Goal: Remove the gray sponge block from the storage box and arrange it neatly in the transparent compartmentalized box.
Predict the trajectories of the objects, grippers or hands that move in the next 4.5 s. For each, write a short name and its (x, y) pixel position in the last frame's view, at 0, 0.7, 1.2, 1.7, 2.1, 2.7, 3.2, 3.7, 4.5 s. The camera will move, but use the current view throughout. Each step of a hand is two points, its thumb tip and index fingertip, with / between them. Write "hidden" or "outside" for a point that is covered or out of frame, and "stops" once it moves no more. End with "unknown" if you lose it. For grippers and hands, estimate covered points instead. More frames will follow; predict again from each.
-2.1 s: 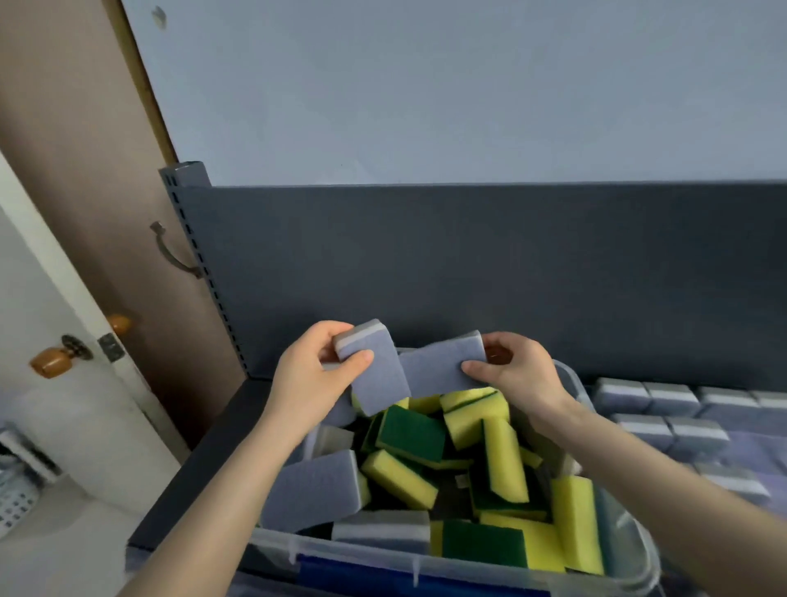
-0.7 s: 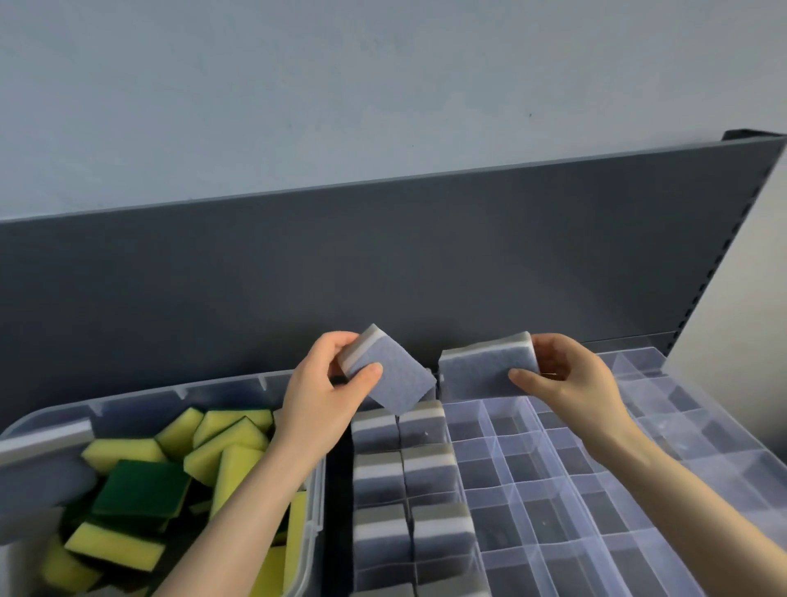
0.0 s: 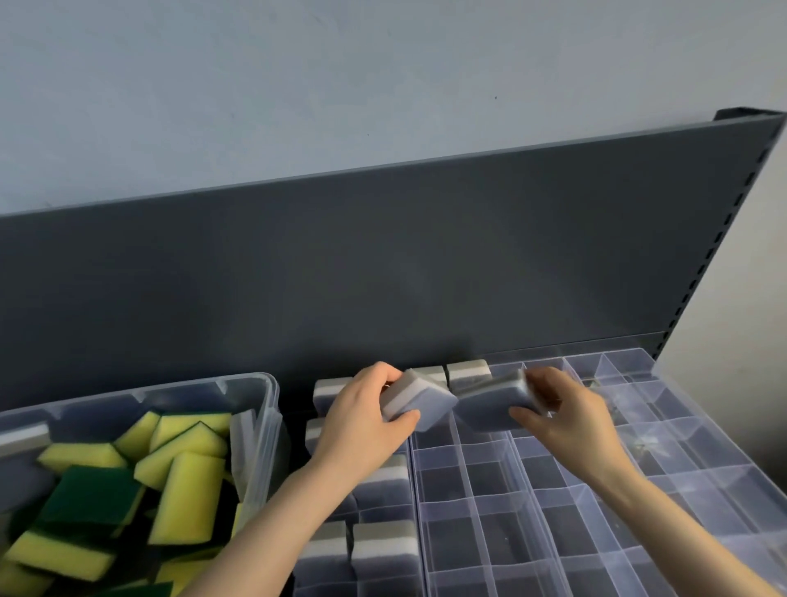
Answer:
gray sponge block: (421, 399) (442, 408) (439, 423) stops
gray sponge block: (494, 400) (490, 409) (480, 417) (475, 419) (483, 418) stops
gray sponge block: (243, 448) (243, 448) (243, 448) (243, 448) (243, 448) (243, 448) (177, 450) (86, 453) outside
left hand: (416, 410)/(405, 389) (433, 403)/(446, 372) (439, 431)/(441, 395) (437, 430)/(442, 393) (409, 388)/(409, 357) (202, 436)/(206, 422) (67, 500)/(77, 480) (11, 468)/(66, 476) outside
right hand: (515, 412)/(520, 380) (515, 396)/(501, 387) (499, 411)/(484, 404) (494, 416)/(475, 411) (475, 402)/(464, 368) (317, 424)/(309, 402) (207, 448)/(208, 429) (98, 461)/(55, 423) outside/(31, 441)

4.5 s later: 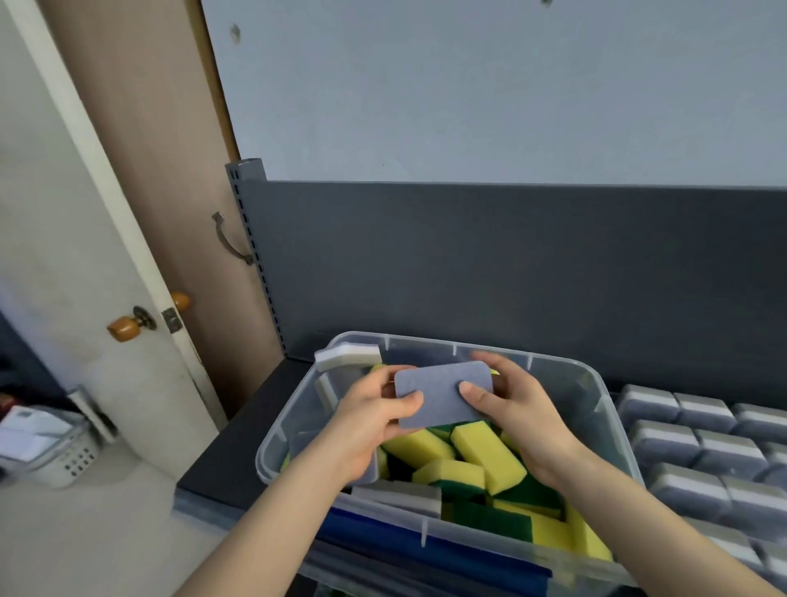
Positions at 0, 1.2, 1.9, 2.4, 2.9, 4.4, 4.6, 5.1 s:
gray sponge block: (443, 393) (427, 375) (589, 381) outside outside outside outside outside
gray sponge block: (314, 450) (360, 368) (496, 354) (651, 370) outside outside outside outside
left hand: (421, 398)/(420, 375) (371, 387)/(354, 344) (505, 339)/(492, 307) (669, 364)/(661, 321) outside outside outside outside
right hand: (458, 383)/(465, 357) (437, 376)/(444, 356) (607, 391)/(610, 358) outside outside outside outside outside

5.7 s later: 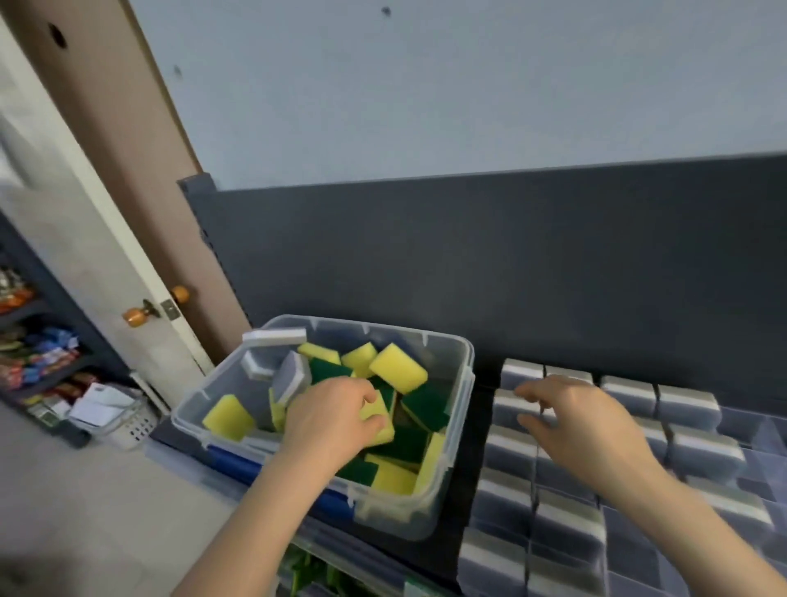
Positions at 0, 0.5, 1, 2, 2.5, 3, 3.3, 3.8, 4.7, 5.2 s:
gray sponge block: (290, 378) (290, 378) (299, 397) (213, 338) (211, 341) (216, 335) (265, 334) (363, 335) (628, 475) (660, 528)
gray sponge block: (274, 337) (274, 337) (274, 337) (279, 342) (268, 352) (294, 340) (337, 350) (457, 363) outside outside
left hand: (391, 408)/(382, 383) (260, 380)/(263, 363) (278, 391)/(315, 370) (204, 332)/(184, 321) (205, 331)/(185, 322) (206, 332)/(187, 319) (263, 337)/(252, 314) (365, 344)/(351, 309) (613, 468)/(604, 417) (650, 529)/(645, 487)
right hand: (516, 409)/(506, 379) (348, 399)/(346, 376) (321, 388)/(321, 370) (269, 345)/(286, 322) (259, 355)/(271, 333) (296, 332)/(314, 314) (341, 351)/(359, 321) (471, 375)/(490, 334) outside outside

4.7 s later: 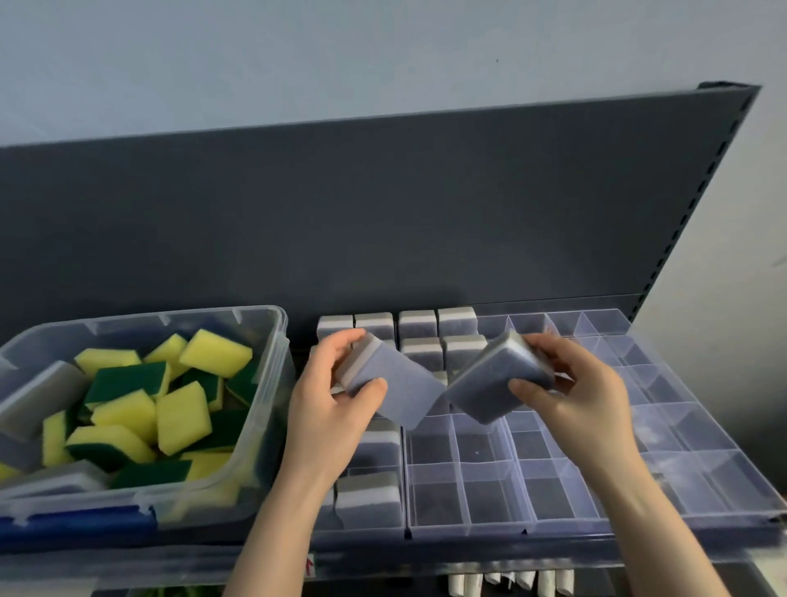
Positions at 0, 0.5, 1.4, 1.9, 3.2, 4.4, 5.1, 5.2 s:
gray sponge block: (391, 380) (426, 414) (436, 436) (437, 439) (431, 436) stops
gray sponge block: (498, 377) (513, 420) (492, 434) (483, 438) (489, 436) stops
gray sponge block: (52, 480) (52, 480) (52, 480) (52, 480) hidden (78, 425) (98, 389) (97, 390)
left hand: (386, 379)/(371, 339) (425, 419)/(416, 387) (432, 440)/(441, 406) (436, 449)/(442, 406) (126, 404)/(134, 379) (25, 403)/(24, 367) outside (25, 371)/(17, 343)
right hand: (511, 386)/(518, 342) (527, 426)/(533, 391) (510, 429)/(480, 401) (508, 439)/(471, 423) (231, 403)/(224, 380) (58, 414)/(87, 368) (78, 388)/(88, 341) (78, 392)/(86, 344)

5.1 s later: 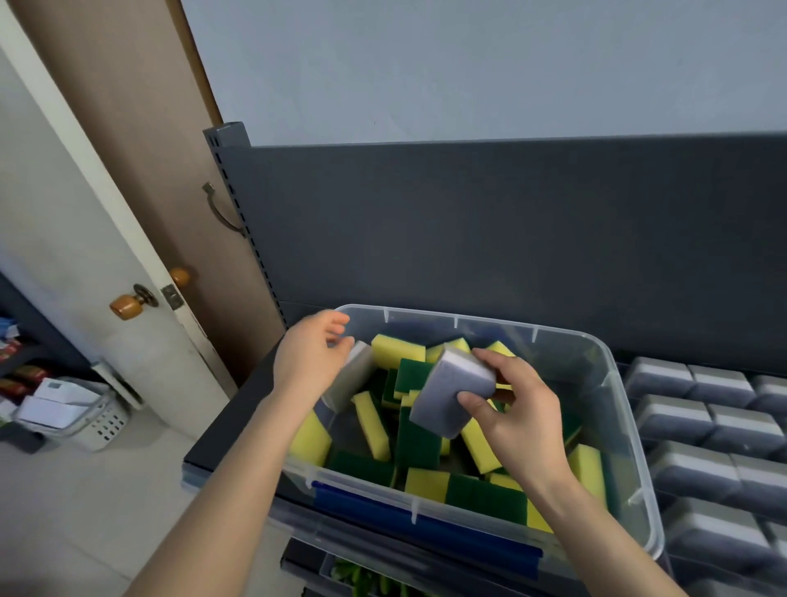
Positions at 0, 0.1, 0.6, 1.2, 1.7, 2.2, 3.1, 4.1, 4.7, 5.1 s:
gray sponge block: (451, 393) (451, 393) (491, 372) (501, 373) (507, 376) (621, 415) outside outside outside outside
gray sponge block: (350, 373) (350, 373) (411, 374) (405, 403) (405, 375) (490, 392) outside outside outside outside
left hand: (350, 336)/(345, 317) (357, 349)/(346, 321) (403, 388)/(418, 345) (419, 405)/(431, 362) (414, 367)/(397, 333) (502, 390)/(488, 345) outside outside outside outside
right hand: (460, 394)/(471, 348) (459, 398)/(470, 351) (492, 386)/(514, 347) (503, 384)/(526, 347) (519, 386)/(540, 353) (626, 431)/(661, 384) outside outside outside outside

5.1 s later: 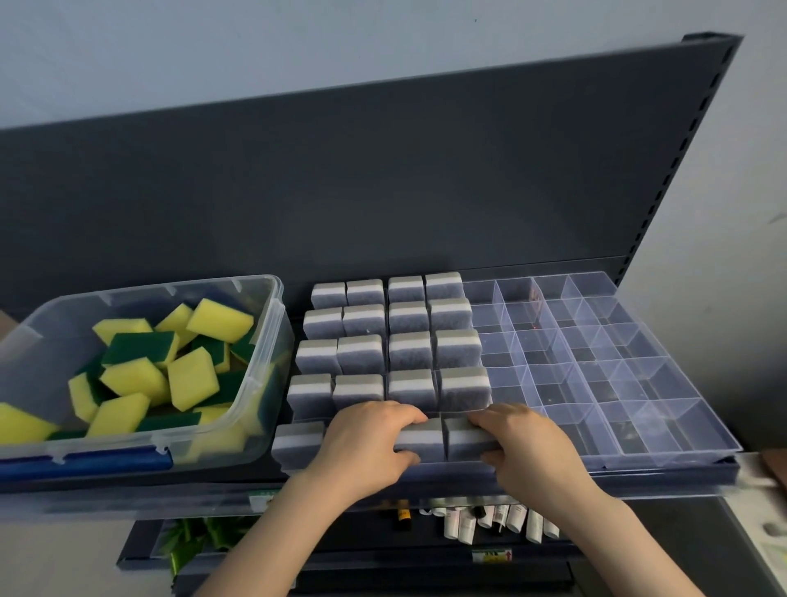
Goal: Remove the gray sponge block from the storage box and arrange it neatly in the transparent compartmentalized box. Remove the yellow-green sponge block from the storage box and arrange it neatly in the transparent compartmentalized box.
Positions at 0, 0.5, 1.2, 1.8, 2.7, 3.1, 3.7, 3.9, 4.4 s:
yellow-green sponge block: (135, 379) (135, 379) (135, 379) (135, 379) (135, 381) (115, 343) (170, 323) (173, 328) (190, 333)
left hand: (425, 444)/(431, 399) (430, 448)/(429, 382) (212, 423)/(209, 398) outside (119, 375)/(140, 347) (69, 352)/(70, 342) (142, 352)/(161, 310) (147, 370)/(167, 323) (149, 351)/(156, 302)
right hand: (486, 444)/(465, 417) (474, 442)/(459, 387) (378, 408)/(362, 378) (118, 414)/(113, 382) (121, 363)/(119, 341) (142, 322)/(141, 304) (160, 318)/(179, 292) (162, 323)/(177, 297) (178, 327)/(197, 300)

